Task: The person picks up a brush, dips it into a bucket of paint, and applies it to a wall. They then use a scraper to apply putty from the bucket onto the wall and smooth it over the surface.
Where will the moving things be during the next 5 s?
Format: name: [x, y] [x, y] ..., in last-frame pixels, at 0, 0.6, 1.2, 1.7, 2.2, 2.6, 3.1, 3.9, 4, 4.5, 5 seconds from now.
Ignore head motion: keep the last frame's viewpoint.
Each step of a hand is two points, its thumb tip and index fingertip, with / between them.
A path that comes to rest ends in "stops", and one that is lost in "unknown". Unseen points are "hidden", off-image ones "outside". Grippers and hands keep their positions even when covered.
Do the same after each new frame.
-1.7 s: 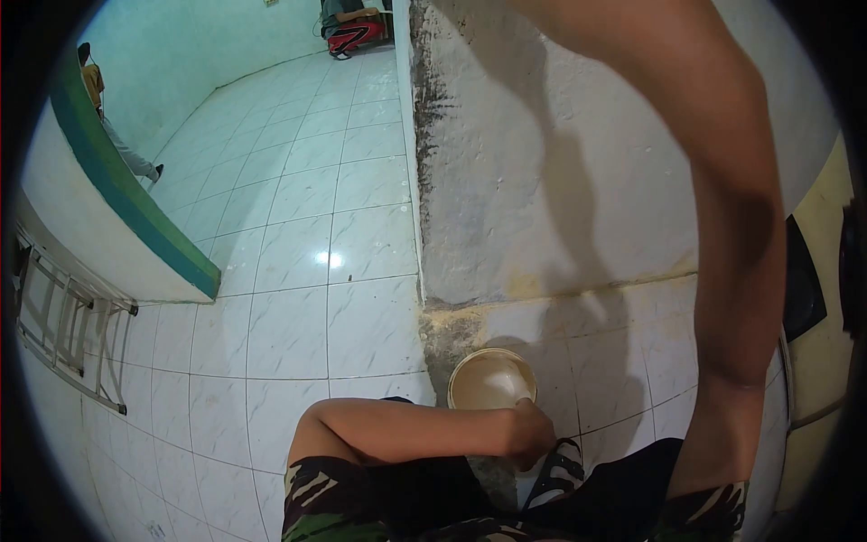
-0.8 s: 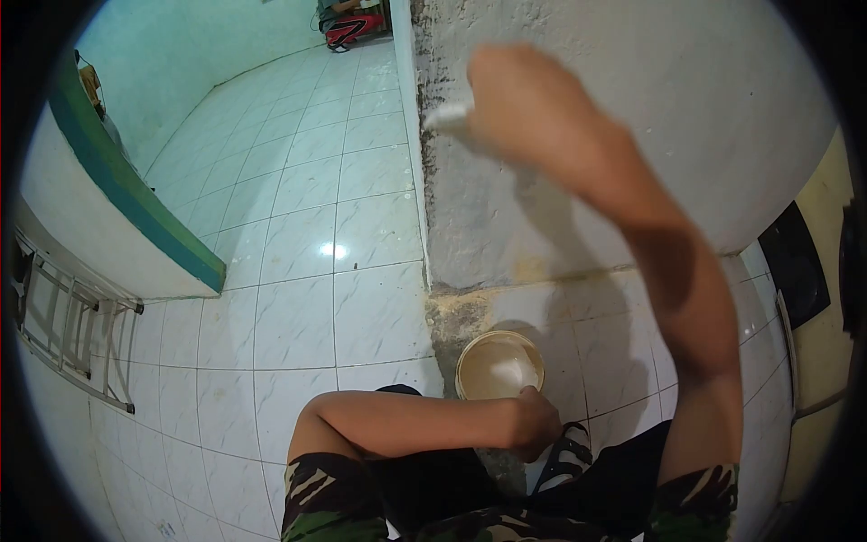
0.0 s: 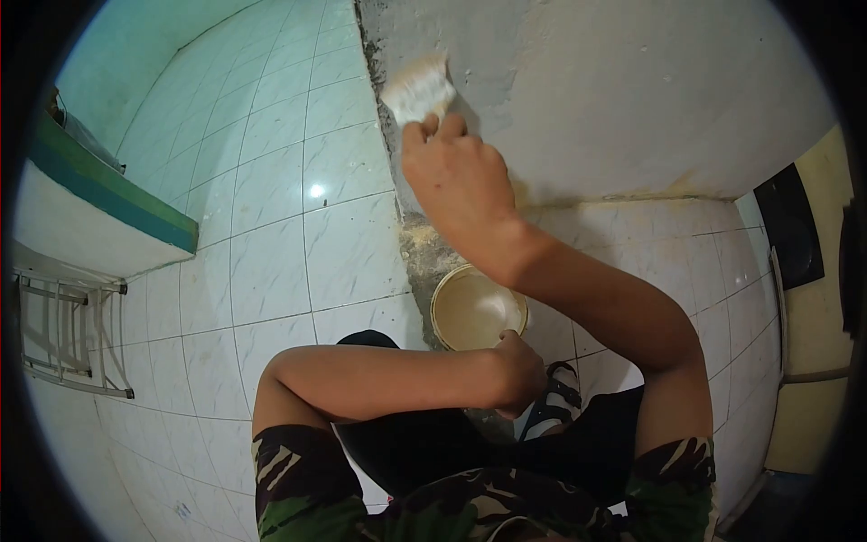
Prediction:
wide paintbrush coated in white paint: [424, 100] [414, 114] [406, 126] [360, 38] [411, 100] [399, 147] [413, 70] [404, 159] [399, 127] [412, 116] [406, 187]
left hand: [508, 401]/[505, 389] [512, 406]/[507, 389] [501, 412]/[499, 397] [496, 416]/[500, 401] [498, 424]/[501, 400] [497, 430]/[496, 407] [492, 418]/[497, 404] [474, 428]/[483, 414] [474, 426]/[482, 411] [463, 427]/[475, 414] [459, 432]/[473, 420]
right hand: [438, 154]/[436, 135] outside [418, 179]/[418, 157] [400, 7]/[413, 35] [416, 160]/[423, 126] [421, 171]/[420, 165] [409, 99]/[410, 96] [418, 166]/[425, 163] [418, 134]/[432, 127] [415, 174]/[422, 142] [416, 208]/[422, 197]

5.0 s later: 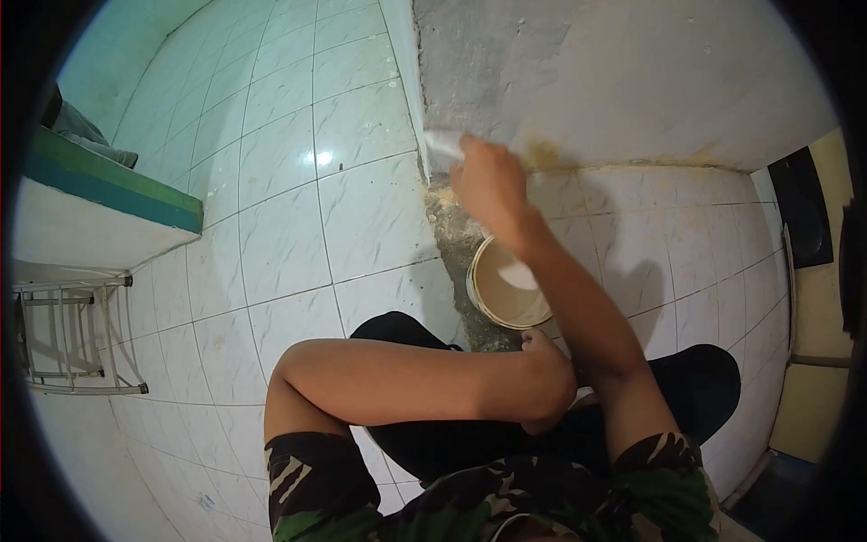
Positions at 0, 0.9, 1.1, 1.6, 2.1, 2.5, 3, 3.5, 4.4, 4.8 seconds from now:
wide paintbrush coated in white paint: [450, 144] [432, 116] [434, 145] [452, 16] [427, 112] [455, 112] outside [469, 140] [490, 97] [493, 95]
right hand: [461, 166]/[467, 155] [445, 173]/[445, 139] [447, 184]/[451, 165] [469, 40]/[475, 22] [445, 170]/[441, 135] [473, 135]/[481, 123] [506, 40]/[516, 6] [483, 172]/[489, 150] [501, 152]/[511, 135] [505, 150]/[514, 129]

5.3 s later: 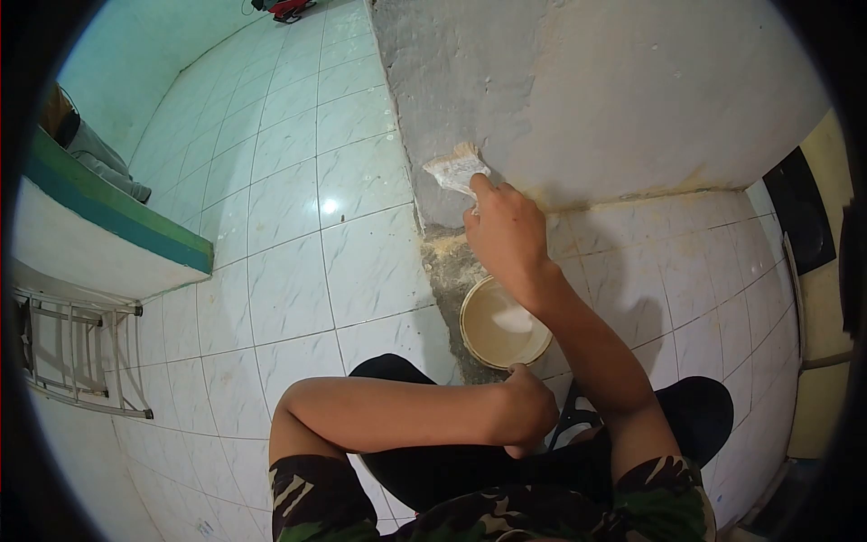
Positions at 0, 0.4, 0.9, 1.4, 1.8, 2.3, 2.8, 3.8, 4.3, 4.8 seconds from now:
wide paintbrush coated in white paint: [462, 173] [454, 190] [453, 72] [446, 204] [445, 54] [436, 171] [505, 330] [545, 313] [554, 307] [558, 295]
left hand: [504, 438]/[512, 425] [500, 434]/[511, 422] [500, 431]/[511, 422] [503, 433]/[514, 423] [501, 433]/[509, 423] [497, 440]/[506, 428] [496, 460]/[504, 444] [506, 437]/[508, 425] [525, 419]/[522, 413] [527, 416]/[523, 411]
right hand: [476, 212]/[481, 194] [472, 212]/[473, 206] [468, 137]/[474, 98] [459, 223]/[463, 210] [468, 91]/[482, 79] [463, 212]/[460, 185] [529, 333]/[522, 324] [577, 315]/[574, 315] [585, 311]/[580, 308] [594, 294]/[586, 298]

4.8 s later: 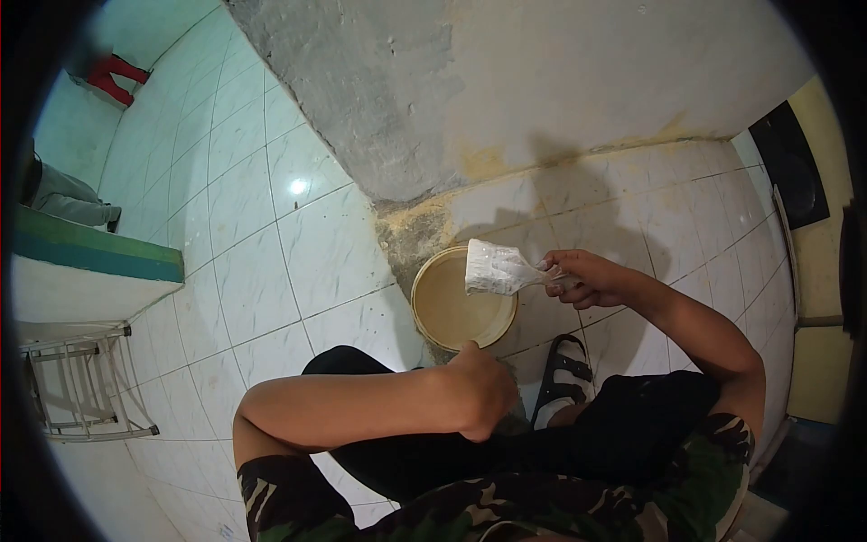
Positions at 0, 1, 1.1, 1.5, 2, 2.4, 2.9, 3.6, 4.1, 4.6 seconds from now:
wide paintbrush coated in white paint: [512, 271] hidden hidden [239, 14] hidden hidden outside hidden hidden [231, 21]
left hand: [474, 415]/[471, 409] [452, 429]/[478, 409] [447, 428]/[475, 408] [440, 431]/[449, 418] [441, 438]/[449, 419] [440, 441]/[452, 413] [443, 436]/[455, 408] [441, 431]/[452, 403] [443, 421]/[450, 398] [441, 413]/[454, 386]

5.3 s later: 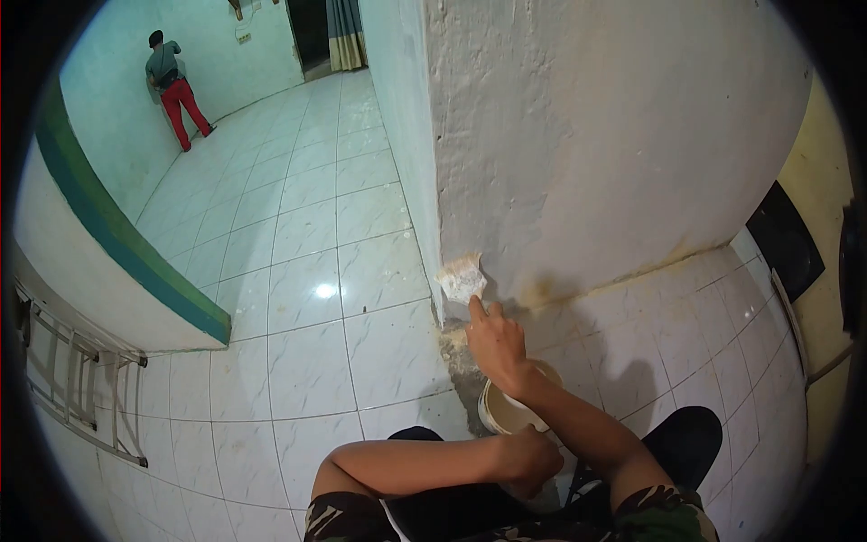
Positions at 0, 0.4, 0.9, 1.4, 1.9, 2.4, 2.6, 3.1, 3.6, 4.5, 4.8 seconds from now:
wide paintbrush coated in white paint: [466, 285] [477, 215] [518, 204] [502, 300] [518, 165] [472, 290] [486, 322] [529, 405] [516, 397] [517, 389] [519, 391]
left hand: [525, 486]/[530, 473] [521, 491]/[527, 477] [518, 482]/[527, 472] [526, 481]/[533, 471] [516, 489]/[524, 480] [509, 508]/[523, 492] [516, 516]/[530, 496] [525, 482]/[524, 471] [524, 428]/[511, 416] [486, 395]/[477, 395] [473, 405]/[464, 402]
right hand: [473, 325]/[476, 297] [503, 224]/[503, 214] [518, 254]/[527, 227] [509, 322]/[513, 308] [539, 192]/[544, 172] [479, 329]/[483, 307] [500, 332]/[506, 322] [551, 404]/[543, 398] [529, 396]/[523, 392] [536, 393]/[531, 384] [540, 394]/[533, 386]

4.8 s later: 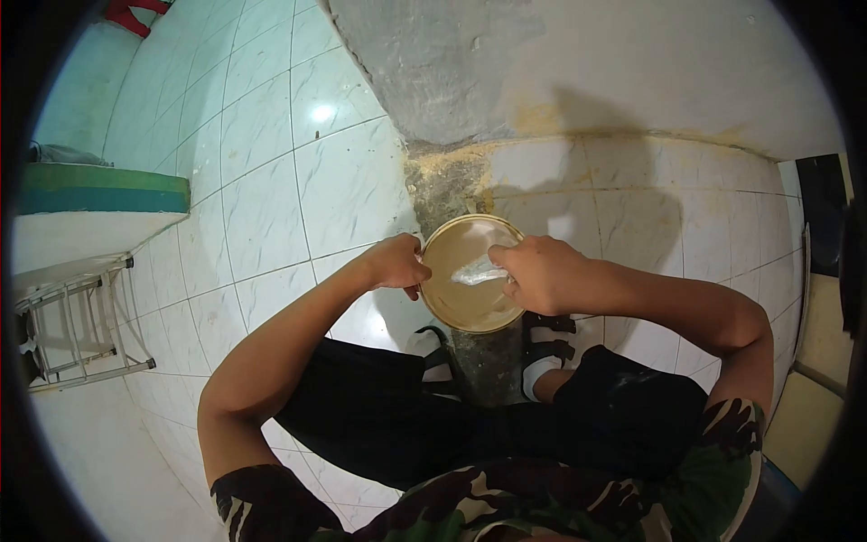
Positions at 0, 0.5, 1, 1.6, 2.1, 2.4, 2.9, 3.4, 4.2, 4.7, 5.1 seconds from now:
wide paintbrush coated in white paint: [484, 272] [451, 249] [463, 189] [424, 167] [428, 150] [434, 169] [420, 143] [434, 158] [432, 146] [434, 166] [440, 138]
cream plastic paint bucket: [474, 272] [413, 273] stops
left hand: [423, 275]/[416, 266] [358, 263]/[357, 258] [401, 297]/[387, 284] [414, 355]/[412, 343] [421, 368]/[421, 352] [423, 378]/[423, 360] [423, 383]/[425, 361] [423, 387]/[428, 366] [431, 389]/[432, 368] stops
right hand: [513, 285]/[507, 267] [502, 254]/[488, 253] [490, 199]/[482, 205] [431, 175]/[421, 171] [443, 168]/[439, 167] [446, 181]/[439, 177] [434, 160]/[432, 155] [438, 169]/[434, 166] [441, 160]/[436, 158] [442, 177]/[438, 181] [458, 159]/[453, 163]

